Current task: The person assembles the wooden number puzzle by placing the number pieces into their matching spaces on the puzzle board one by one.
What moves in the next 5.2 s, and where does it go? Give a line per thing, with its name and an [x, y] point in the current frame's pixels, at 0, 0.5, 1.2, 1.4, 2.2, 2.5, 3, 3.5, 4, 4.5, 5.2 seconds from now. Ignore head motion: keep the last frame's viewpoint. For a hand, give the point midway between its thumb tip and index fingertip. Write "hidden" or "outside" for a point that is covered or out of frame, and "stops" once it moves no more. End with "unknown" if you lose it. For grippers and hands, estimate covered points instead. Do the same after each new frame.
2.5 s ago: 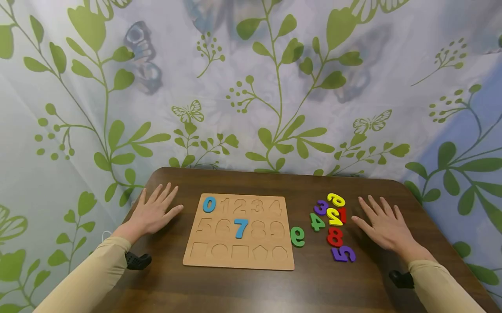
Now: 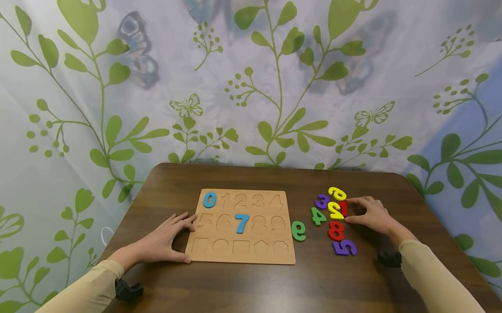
red number 1 piece: [344, 208] [344, 208] [350, 211] [350, 211] [350, 211] [350, 210] [329, 195] [279, 194] [249, 194] [236, 192] [229, 197]
right hand: [351, 210] [351, 210] [357, 212] [357, 213] [357, 213] [356, 213] [335, 197] [286, 196] [255, 196] [243, 194] [234, 199]

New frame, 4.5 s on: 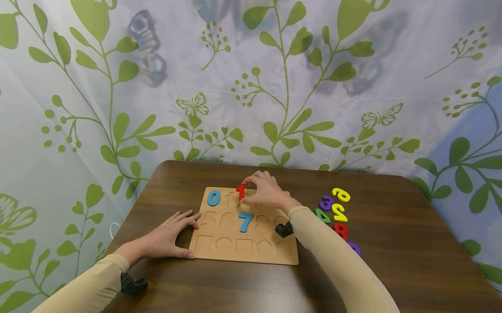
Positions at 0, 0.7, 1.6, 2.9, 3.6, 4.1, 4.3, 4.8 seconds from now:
red number 1 piece: [241, 191] [233, 196] stops
right hand: [247, 194] [238, 199] [236, 200] [245, 188] [293, 174] [334, 179] [339, 186] [347, 207]

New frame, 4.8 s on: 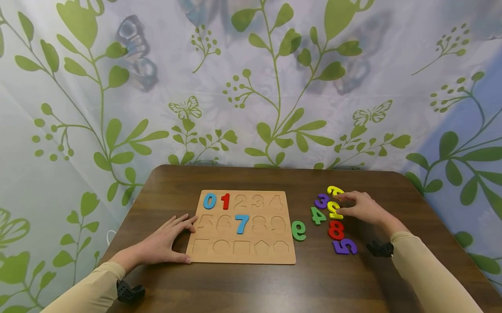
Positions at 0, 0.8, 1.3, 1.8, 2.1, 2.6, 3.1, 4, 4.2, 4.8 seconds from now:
yellow number 2 piece: [335, 210] [333, 209] [347, 212] [352, 213] [351, 211] stops
right hand: [341, 205] [340, 209] [353, 212] [358, 214] [356, 212] [364, 216] [364, 215] [372, 211] [369, 211] [360, 210]

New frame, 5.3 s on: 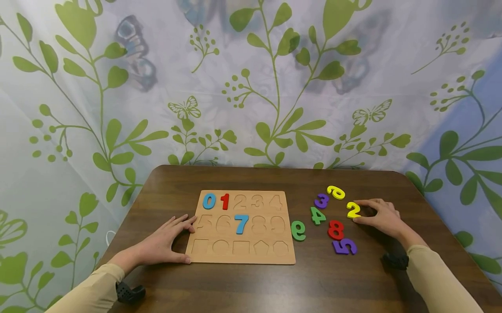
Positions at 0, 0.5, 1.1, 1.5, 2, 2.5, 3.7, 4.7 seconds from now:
yellow number 2 piece: [354, 210] [354, 210] [353, 210] [354, 210] [353, 210] [352, 206] [264, 192] [242, 201]
right hand: [361, 211] [361, 211] [362, 212] [361, 212] [361, 211] [359, 207] [270, 193] [248, 202]

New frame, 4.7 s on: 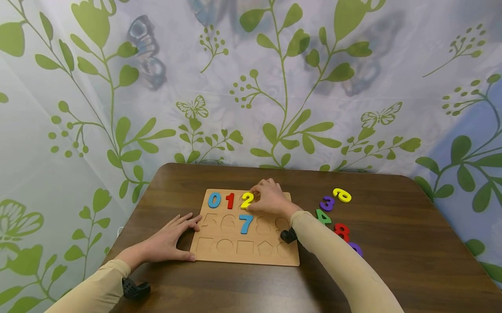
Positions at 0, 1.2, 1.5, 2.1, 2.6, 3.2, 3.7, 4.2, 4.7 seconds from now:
right hand: [253, 202] [252, 202] [252, 202] [270, 188] [299, 179] [324, 193] [334, 200] [334, 203] [335, 205]

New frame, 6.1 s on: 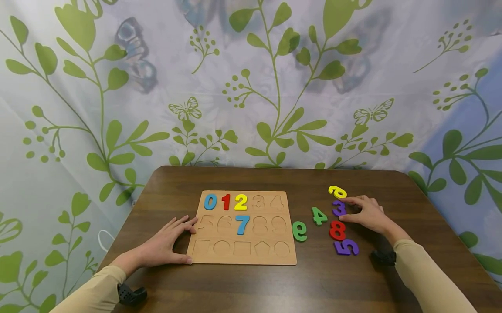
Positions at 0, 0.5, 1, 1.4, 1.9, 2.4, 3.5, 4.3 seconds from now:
purple number 3 piece: [339, 208] [339, 208] [338, 208] [338, 207] [337, 200] [309, 194] [266, 198] [260, 202]
right hand: [347, 209] [347, 209] [346, 209] [346, 209] [343, 202] [314, 196] [271, 200] [265, 204]

